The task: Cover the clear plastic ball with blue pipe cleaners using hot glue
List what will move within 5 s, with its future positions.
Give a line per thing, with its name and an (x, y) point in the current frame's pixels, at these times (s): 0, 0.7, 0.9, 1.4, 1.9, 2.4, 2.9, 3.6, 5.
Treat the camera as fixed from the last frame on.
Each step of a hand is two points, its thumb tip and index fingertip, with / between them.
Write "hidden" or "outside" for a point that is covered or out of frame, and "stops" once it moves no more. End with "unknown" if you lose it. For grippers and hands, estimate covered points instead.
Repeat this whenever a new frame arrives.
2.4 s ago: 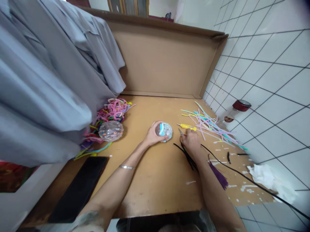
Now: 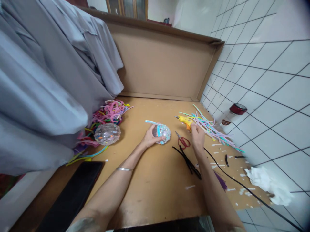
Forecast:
yellow hot glue gun: (186, 127) (181, 122) (180, 123) (177, 119) (180, 120) (176, 118) (177, 120) (175, 117) (174, 119)
light blue pipe cleaner: (154, 123) (157, 125) (158, 126) (157, 125) (157, 124) (155, 123) (159, 127) (159, 130) (159, 127)

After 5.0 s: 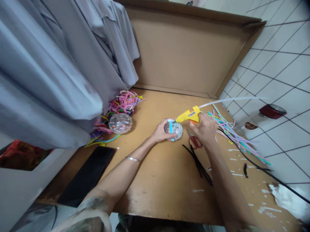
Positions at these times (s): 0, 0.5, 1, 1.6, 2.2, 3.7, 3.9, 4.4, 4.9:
yellow hot glue gun: (189, 115) (189, 115) (189, 115) (189, 115) (189, 115) (189, 115) (192, 115) (197, 125) (198, 129)
right hand: (192, 121)/(195, 119) (191, 121)/(194, 119) (191, 121)/(194, 119) (192, 121)/(195, 119) (192, 121)/(194, 119) (193, 121)/(195, 120) (194, 121)/(197, 120) (198, 128)/(203, 127) (198, 133)/(204, 134)

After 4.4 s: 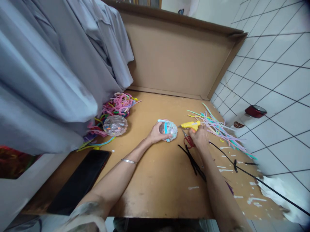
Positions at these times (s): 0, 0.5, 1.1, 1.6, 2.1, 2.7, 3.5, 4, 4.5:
yellow hot glue gun: (191, 125) (192, 129) (189, 132) (193, 126) (188, 127) (195, 131) stops
light blue pipe cleaner: (164, 122) (163, 121) (164, 121) (164, 120) (169, 128) (183, 123) (182, 138) (181, 138) (180, 140)
right hand: (192, 128)/(196, 127) (192, 133)/(198, 133) (188, 136)/(196, 135) (192, 129)/(199, 129) (183, 125)/(184, 118) (175, 124)/(172, 124) (174, 133)/(170, 131) stops

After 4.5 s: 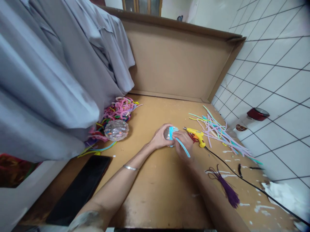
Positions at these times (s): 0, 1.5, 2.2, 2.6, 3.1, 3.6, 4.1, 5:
light blue pipe cleaner: (182, 144) (181, 146) (180, 146) (180, 146) (180, 147) (181, 147) (180, 148) (172, 156)
left hand: (172, 142)/(173, 127) (171, 142)/(172, 129) (171, 142)/(171, 128) (172, 142)/(171, 129) (173, 142)/(174, 131) (174, 142)/(173, 129) (174, 146)/(174, 131) (176, 150)/(176, 135)
right hand: (174, 138)/(170, 136) (174, 138)/(170, 137) (174, 138)/(170, 138) (175, 138)/(170, 138) (174, 138)/(170, 138) (175, 138)/(170, 137) (174, 138)/(170, 138) (185, 129)/(175, 130)

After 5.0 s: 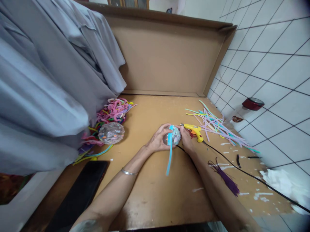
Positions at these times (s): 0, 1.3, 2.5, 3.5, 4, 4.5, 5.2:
light blue pipe cleaner: (170, 153) (172, 154) (171, 153) (173, 152) (174, 156) (177, 162) (178, 155)
left hand: (174, 147)/(173, 132) (173, 147)/(173, 132) (173, 146)/(171, 132) (173, 146)/(172, 131) (173, 147)/(173, 134) (174, 151)/(176, 140) (174, 146)/(172, 132)
right hand: (181, 126)/(172, 128) (176, 130)/(170, 129) (179, 129)/(171, 127) (175, 130)/(169, 130) (176, 129)/(169, 130) (179, 126)/(171, 131) (177, 129)/(170, 128)

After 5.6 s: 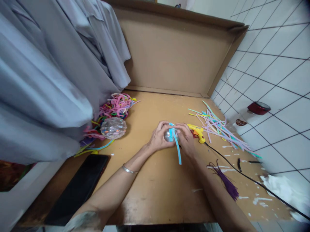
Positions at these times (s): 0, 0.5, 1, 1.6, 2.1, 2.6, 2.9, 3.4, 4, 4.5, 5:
light blue pipe cleaner: (178, 148) (185, 140) (184, 141) (183, 141) (174, 149) (178, 158) (179, 161) (178, 155) (175, 140) (166, 126) (165, 126)
left hand: (174, 143)/(173, 128) (174, 140)/(173, 126) (174, 139)/(173, 126) (174, 139)/(173, 125) (174, 141)/(173, 127) (175, 148)/(178, 141) (175, 149)/(177, 140) (174, 145)/(174, 132) (174, 140)/(172, 126) (171, 134)/(167, 123) (171, 134)/(166, 123)
right hand: (178, 131)/(174, 128) (175, 133)/(172, 133) (175, 134)/(171, 134) (174, 135)/(170, 135) (176, 137)/(170, 134) (186, 124)/(175, 129) (185, 125)/(175, 128) (181, 127)/(172, 128) (180, 127)/(174, 124) (192, 126)/(192, 124) (193, 130)/(200, 133)

